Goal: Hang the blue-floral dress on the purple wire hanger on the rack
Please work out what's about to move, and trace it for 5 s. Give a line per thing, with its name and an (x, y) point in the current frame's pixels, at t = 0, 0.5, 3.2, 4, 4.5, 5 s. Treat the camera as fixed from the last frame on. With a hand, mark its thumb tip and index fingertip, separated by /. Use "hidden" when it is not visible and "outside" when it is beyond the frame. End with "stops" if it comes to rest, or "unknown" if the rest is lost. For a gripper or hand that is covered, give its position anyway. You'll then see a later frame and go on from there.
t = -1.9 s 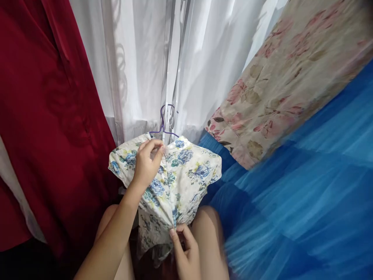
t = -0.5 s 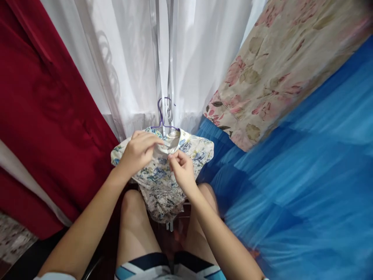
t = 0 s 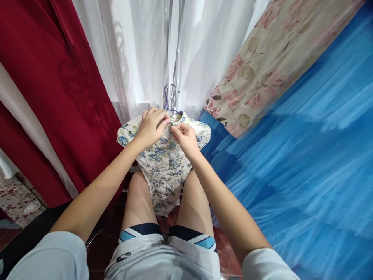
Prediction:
white dress with blue flowers: (164, 159) (160, 151) (170, 155) (164, 156) (160, 157) (157, 160)
purple wire hanger: (167, 109) (167, 109) (167, 109) (176, 111) (182, 113) (174, 112)
left hand: (169, 121)/(170, 124) (116, 118)/(118, 119) (138, 120)/(139, 124) unknown
right hand: (170, 127)/(173, 133) (169, 152)/(172, 157) (214, 132)/(204, 137) (166, 168)/(166, 134) (198, 145)/(201, 130) (199, 143)/(196, 129)

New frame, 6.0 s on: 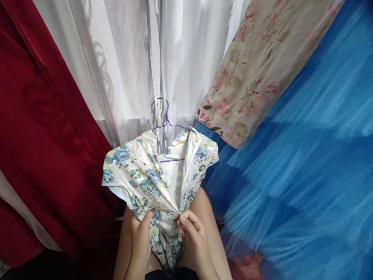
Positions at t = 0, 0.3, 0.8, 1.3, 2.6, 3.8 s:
white dress with blue flowers: (160, 191) (166, 190) (166, 180) (162, 183) (179, 192) (182, 227)
left hand: (153, 208)/(145, 195) (164, 221)/(154, 212) (177, 226)/(179, 231) (165, 222)/(167, 225) (149, 174)/(149, 176) (141, 212)/(145, 215)
right hand: (182, 214)/(181, 228) (179, 218)/(179, 231) (183, 208)/(179, 218) (171, 134)/(170, 141) (204, 190)/(202, 199) (204, 202)/(205, 206)

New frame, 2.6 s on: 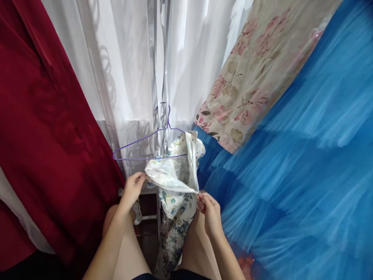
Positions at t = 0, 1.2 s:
white dress with blue flowers: (177, 194) (179, 228)
left hand: (148, 176)/(148, 178) (139, 213)/(143, 217)
right hand: (201, 193)/(199, 202) (201, 203)/(202, 207)

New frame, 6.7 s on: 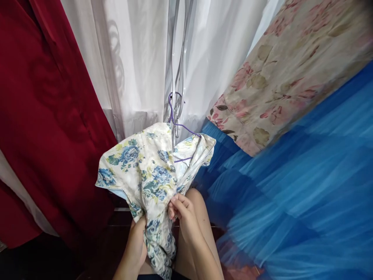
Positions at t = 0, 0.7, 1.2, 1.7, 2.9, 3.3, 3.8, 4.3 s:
white dress with blue flowers: (154, 183) (161, 178) (160, 177) (160, 175) (159, 177) (163, 177) (169, 179) (169, 170)
left hand: (147, 207)/(144, 199) (171, 214)/(170, 208) (169, 224)/(173, 225) (168, 226)/(172, 223) (166, 227)/(169, 224) (170, 221)/(171, 222) (173, 142)/(174, 143) (101, 157)/(105, 161)
right hand: (172, 195)/(172, 207) (170, 210)/(168, 222) (191, 133)/(184, 140) (172, 164)/(171, 157) (172, 158)/(169, 166) (174, 136)/(172, 143) (176, 148)/(178, 156) (172, 190)/(178, 198)

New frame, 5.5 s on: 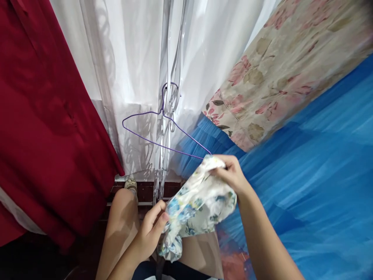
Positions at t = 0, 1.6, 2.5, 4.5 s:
white dress with blue flowers: (195, 206) (164, 179) (154, 189) (162, 187)
purple wire hanger: (163, 129) (163, 129) (116, 131) (184, 109)
left hand: (167, 214)/(168, 220) (121, 131)/(123, 133) (126, 136)/(127, 135) (152, 230)/(150, 212)
right hand: (211, 170)/(210, 170) (217, 149)/(199, 145) (184, 174)/(170, 165) (216, 155)/(215, 133)

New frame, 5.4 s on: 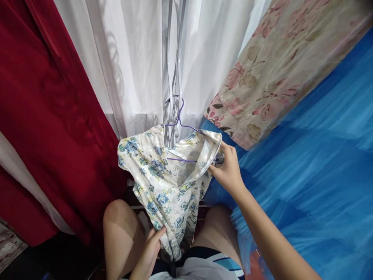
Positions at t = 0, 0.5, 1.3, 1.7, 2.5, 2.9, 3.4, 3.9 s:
white dress with blue flowers: (169, 191) (170, 190) (172, 188) (180, 186) (179, 182) (180, 189) (176, 178) (195, 198)
right hand: (209, 163)/(216, 143) (202, 208)/(205, 196) (184, 206)/(186, 219) (181, 216)/(184, 228) (189, 140)/(187, 145) (186, 147)/(188, 152) (181, 178)/(184, 183) (203, 205)/(205, 210)

